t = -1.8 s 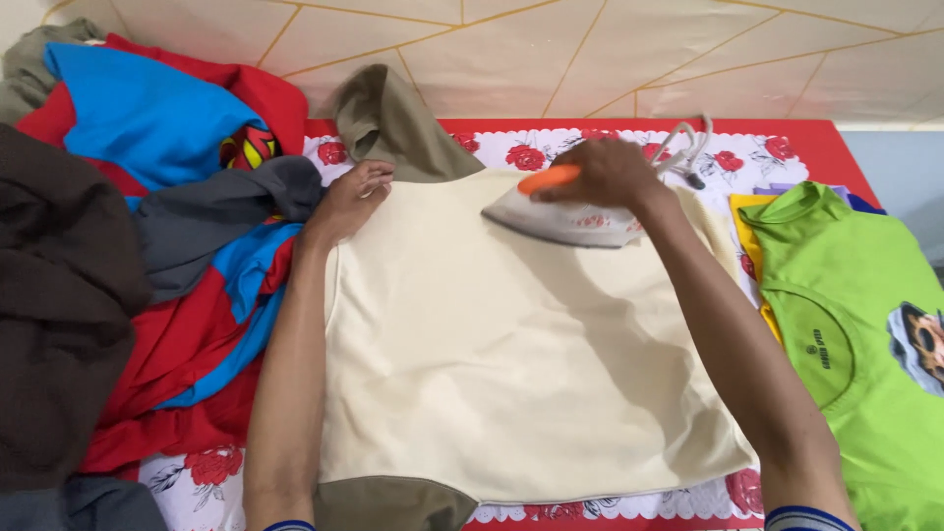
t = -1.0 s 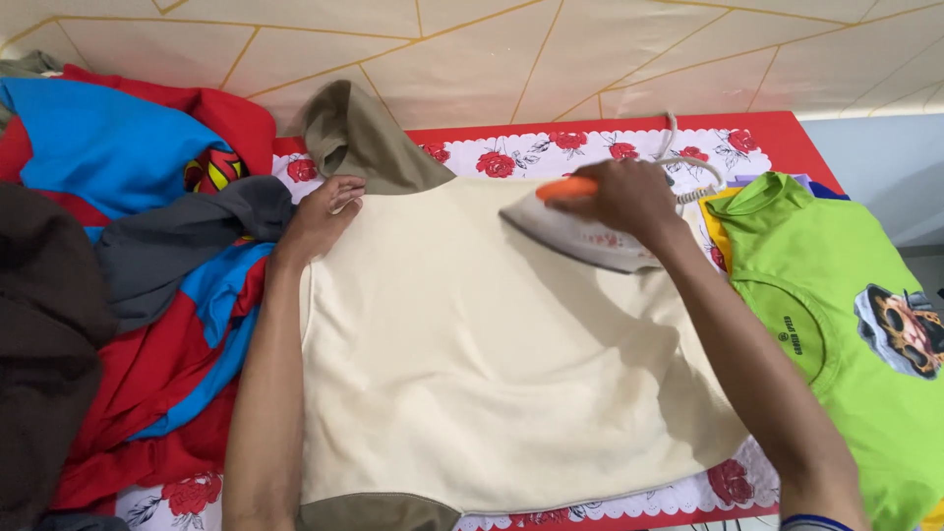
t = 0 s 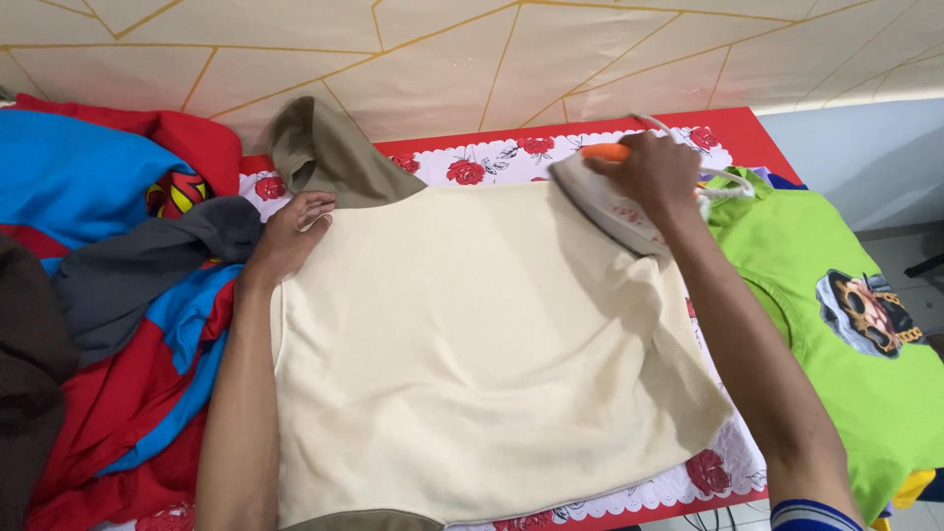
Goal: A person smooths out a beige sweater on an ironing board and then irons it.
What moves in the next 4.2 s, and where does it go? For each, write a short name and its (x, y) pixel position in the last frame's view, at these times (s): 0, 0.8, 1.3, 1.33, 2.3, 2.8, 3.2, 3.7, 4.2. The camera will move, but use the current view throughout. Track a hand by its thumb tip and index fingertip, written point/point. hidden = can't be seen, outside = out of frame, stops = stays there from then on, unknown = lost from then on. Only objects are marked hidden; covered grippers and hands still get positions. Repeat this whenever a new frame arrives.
white iron with orange handle: (619, 199) (625, 224) (602, 201) (597, 204) (508, 242) (562, 275) (573, 261) (574, 301) (547, 213)
right hand: (585, 167)/(615, 157) (596, 204)/(609, 187) (572, 181)/(591, 163) (566, 189)/(583, 169) (479, 238)/(492, 216) (540, 284)/(537, 253) (544, 259)/(552, 233) (557, 313)/(550, 279) (514, 187)/(541, 172)

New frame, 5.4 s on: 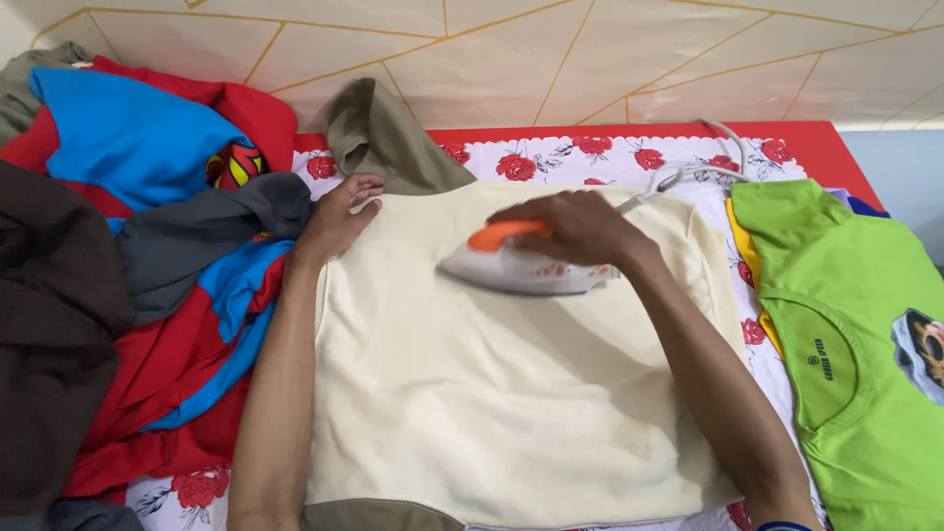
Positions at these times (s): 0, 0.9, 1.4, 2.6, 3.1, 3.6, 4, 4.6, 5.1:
white iron with orange handle: (527, 260) (521, 236) (503, 337) (633, 216) (660, 196) (655, 205) (660, 224) (612, 218) (545, 206)
right hand: (518, 234)/(499, 214) (520, 205)/(507, 178) (509, 332)/(469, 318) (629, 216)/(604, 185) (632, 182)/(633, 168) (629, 197)/(624, 179) (630, 214)/(628, 199) (581, 199)/(581, 181) (514, 191)/(518, 174)

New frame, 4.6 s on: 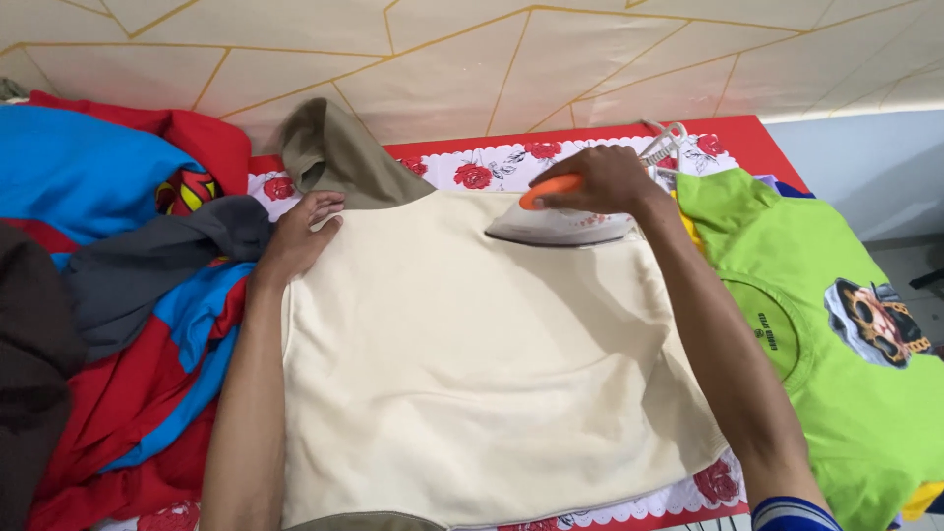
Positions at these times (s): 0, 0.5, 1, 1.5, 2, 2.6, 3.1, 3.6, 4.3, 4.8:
white iron with orange handle: (565, 215) (501, 209) (483, 241) (497, 261) (575, 298) (588, 239) (581, 305) (485, 230) (434, 249) (394, 240)
left hand: (341, 221)/(341, 196) (343, 219)/(342, 194) (342, 219)/(341, 192) (344, 219)/(342, 192) (343, 219)/(342, 193) (343, 221)/(342, 195) (343, 220)/(341, 194) (332, 217)/(340, 191) (328, 212)/(337, 189) (287, 179)/(317, 180)
right hand: (534, 200)/(533, 183) (470, 197)/(473, 180) (454, 239)/(448, 219) (468, 256)/(463, 236) (553, 305)/(540, 280) (556, 222)/(553, 202) (560, 309)/(545, 281) (448, 201)/(462, 187) (386, 231)/(402, 219) (355, 231)/(364, 214)

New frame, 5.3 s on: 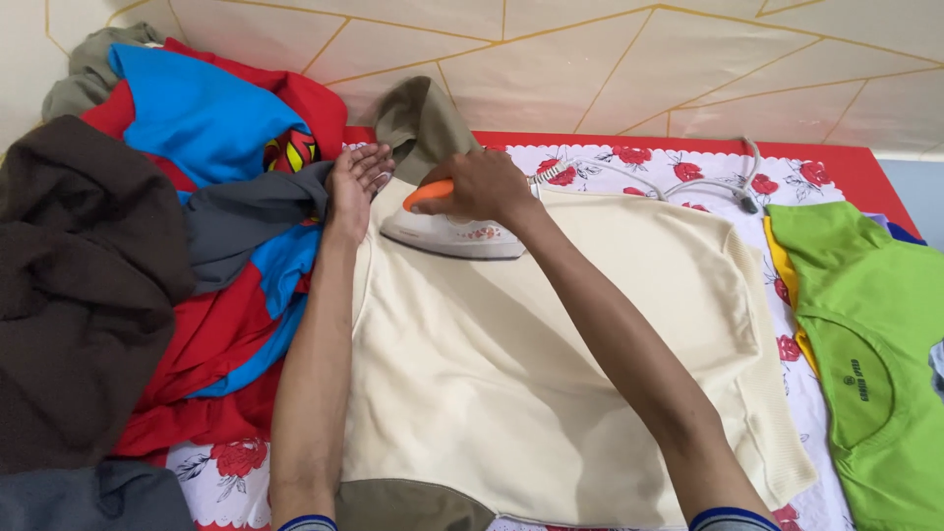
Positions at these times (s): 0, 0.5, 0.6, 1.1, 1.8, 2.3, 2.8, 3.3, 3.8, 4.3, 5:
white iron with orange handle: (454, 226) (446, 221) (447, 230) (464, 255) (528, 300) (670, 236) (691, 243) (730, 242) (744, 253) (733, 267) (737, 312)
left hand: (346, 145)/(376, 145) (322, 137)/(364, 134) (327, 137)/(369, 136) (348, 141)/(383, 144) (417, 186)/(415, 172) stops
right hand: (413, 201)/(426, 187) (409, 197)/(425, 184) (406, 212)/(418, 195) (426, 252)/(427, 234) (499, 297)/(496, 273) (642, 184)/(667, 183) (668, 190)/(700, 194) (719, 185)/(752, 191) (718, 216)/(732, 207) (704, 253)/(713, 236) (713, 298)/(707, 272)

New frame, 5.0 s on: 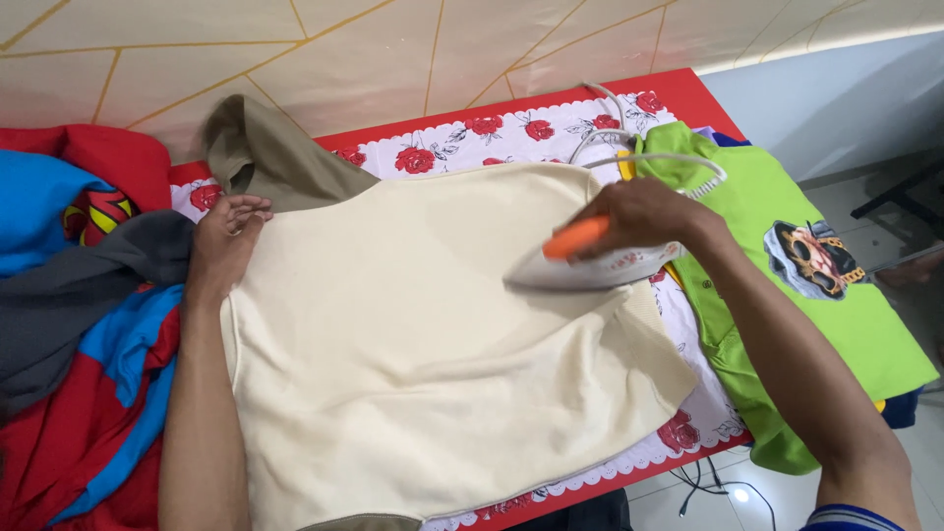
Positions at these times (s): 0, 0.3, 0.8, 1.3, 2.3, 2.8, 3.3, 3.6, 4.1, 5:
white iron with orange handle: (594, 258) (586, 233) (573, 194) (575, 191) (469, 260) (423, 331) (396, 251) (373, 267) (416, 238) (588, 73)
left hand: (261, 219)/(260, 201) (261, 219)/(260, 202) (261, 219)/(261, 202) (262, 219)/(261, 202) (266, 218)/(264, 203) (267, 219)/(266, 203) (260, 214)/(263, 203) (216, 193)/(253, 196) (227, 196)/(255, 198) (234, 198)/(253, 200)
right hand: (569, 252)/(563, 228) (558, 234)/(554, 210) (542, 182)/(556, 156) (543, 163)/(568, 146) (436, 263)/(447, 239) (391, 331)/(394, 303) (347, 250)/(365, 221) (324, 265)/(348, 235) (366, 228)/(393, 201) (601, 46)/(608, 82)

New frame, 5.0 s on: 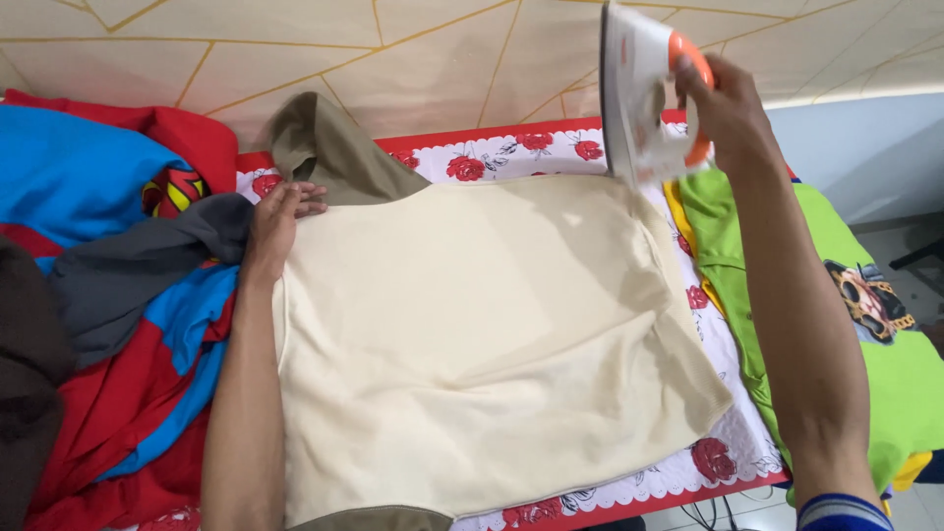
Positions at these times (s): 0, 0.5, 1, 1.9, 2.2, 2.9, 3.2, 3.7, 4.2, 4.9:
white iron with orange handle: (651, 97) (620, 77) (623, 85) stops
beige sweater with olive sleeves: (487, 347) (487, 347) (487, 347) (492, 344) (505, 347) (511, 346) (510, 345) (504, 343) (496, 337) (500, 345)
left hand: (298, 187)/(314, 190) (298, 187)/(316, 192) (306, 190)/(316, 193) (371, 222)/(357, 199) (371, 218)/(356, 194) (501, 213)/(494, 181) (506, 199)/(494, 173) (506, 184)/(503, 179) (599, 174)/(584, 168) (551, 250)/(546, 209)
right hand: (670, 72)/(671, 107) (670, 66)/(649, 91) (645, 96)/(641, 100) (661, 315)/(685, 273) (697, 368)/(701, 300) (627, 501)/(613, 464) (636, 493)/(624, 487) (640, 426)/(627, 409) (624, 444)/(628, 371) (626, 452)/(622, 372)

